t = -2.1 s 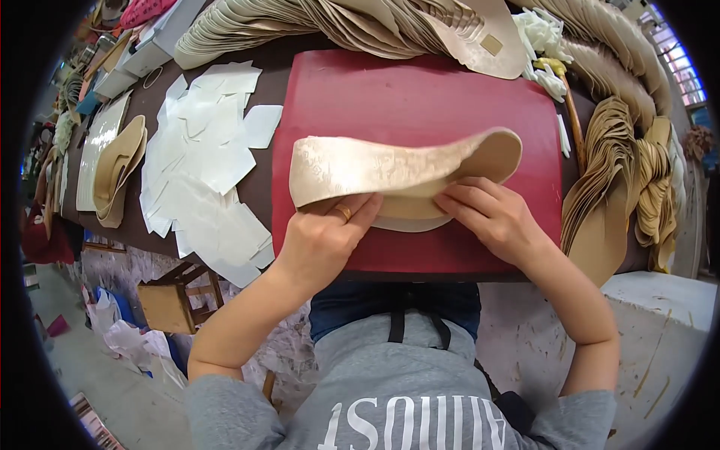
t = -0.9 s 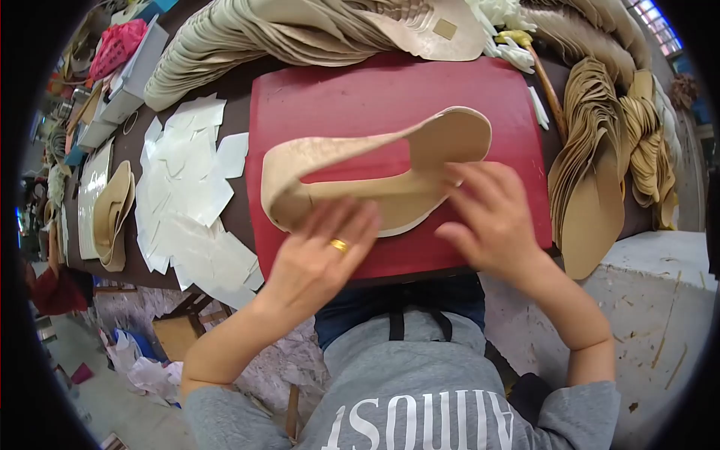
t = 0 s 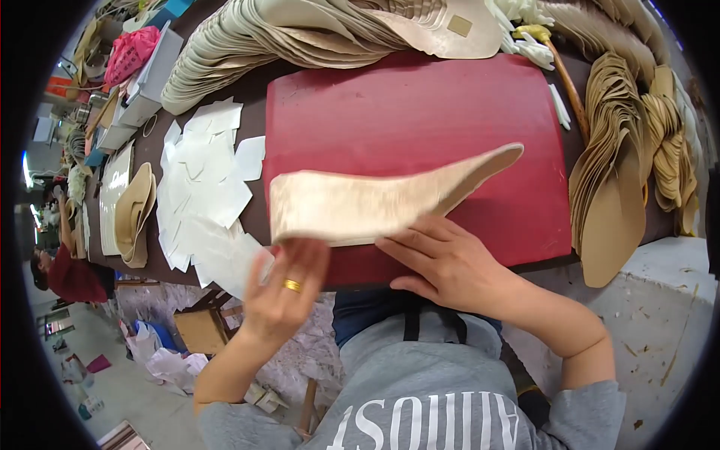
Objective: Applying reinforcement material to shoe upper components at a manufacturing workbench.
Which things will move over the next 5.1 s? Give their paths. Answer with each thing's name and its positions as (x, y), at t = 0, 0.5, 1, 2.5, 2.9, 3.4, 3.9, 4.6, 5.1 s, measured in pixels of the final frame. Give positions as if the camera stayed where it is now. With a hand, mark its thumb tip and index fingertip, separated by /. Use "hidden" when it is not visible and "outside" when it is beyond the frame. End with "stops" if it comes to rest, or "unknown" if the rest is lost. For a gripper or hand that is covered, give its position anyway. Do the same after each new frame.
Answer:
beige patterned shoe upper with tan lining: (382, 205) (375, 172) (380, 187) (343, 162) (350, 138) (287, 188) (334, 230) (333, 222) (326, 209)
left hand: (326, 266)/(339, 249) (313, 256)/(324, 257) (308, 257)/(321, 256) (310, 285)/(309, 262) (320, 282)/(306, 269) (200, 303)/(225, 288) (231, 345)/(267, 312) (259, 328)/(269, 313) (262, 315)/(269, 299)
right hand: (395, 272)/(391, 242) (351, 237)/(346, 224) (339, 240)/(338, 220) (376, 258)/(372, 250) (345, 285)/(320, 259) (323, 329)/(299, 294) (331, 190)/(325, 142) (328, 174)/(326, 165) (342, 160)/(336, 148)

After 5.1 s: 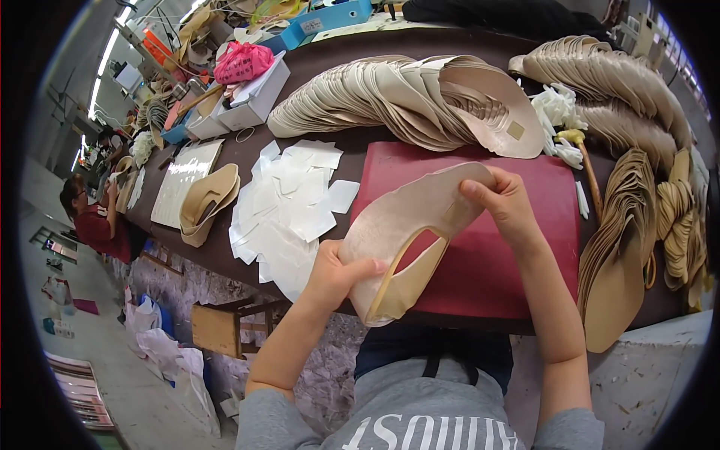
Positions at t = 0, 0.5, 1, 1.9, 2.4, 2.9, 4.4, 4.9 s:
beige patterned shoe upper with tan lining: (407, 234) (405, 242) (206, 203) (216, 200) stops
beige shoe upper with white inside: (496, 109) (496, 109) (496, 109) (486, 104) (493, 231) (397, 247) stops
white reinforcement sheet: hidden hidden hidden hidden hidden hidden (306, 229) (239, 289)
small white reinforcement pieces: (342, 196) (342, 196) (342, 196) (342, 196) (342, 196) (341, 213) (332, 227) (331, 208)
left hand: (380, 263)/(381, 260) (331, 284)/(337, 272) (198, 236)/(195, 233) (400, 173)/(413, 140) (407, 257)/(418, 234) (280, 245)/(281, 227) (297, 233)/(297, 228) (237, 309)/(230, 296)
right hand: (465, 186)/(459, 181) (463, 173)/(453, 178) (447, 189)/(434, 200) (486, 135)/(484, 121) (531, 154)/(509, 135) (323, 207)/(319, 202) (311, 215)/(315, 217) (303, 187)/(304, 183)

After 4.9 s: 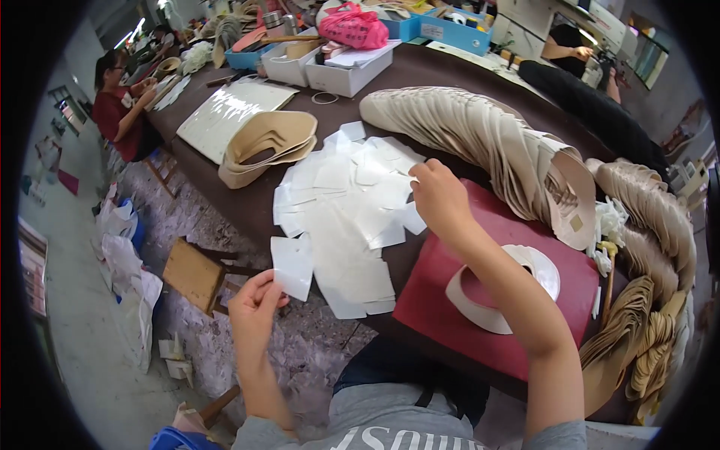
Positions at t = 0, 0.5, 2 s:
beige shoe upper with white inside: (503, 288) (503, 288) (584, 254)
white reinforcement sheet: (292, 265) (380, 279) (612, 297)
left hand: (282, 290)/(275, 270) (362, 297)/(358, 277) (585, 311)/(597, 280)
right hand: (419, 185)/(418, 180) (442, 280)/(436, 272) (616, 314)/(627, 304)

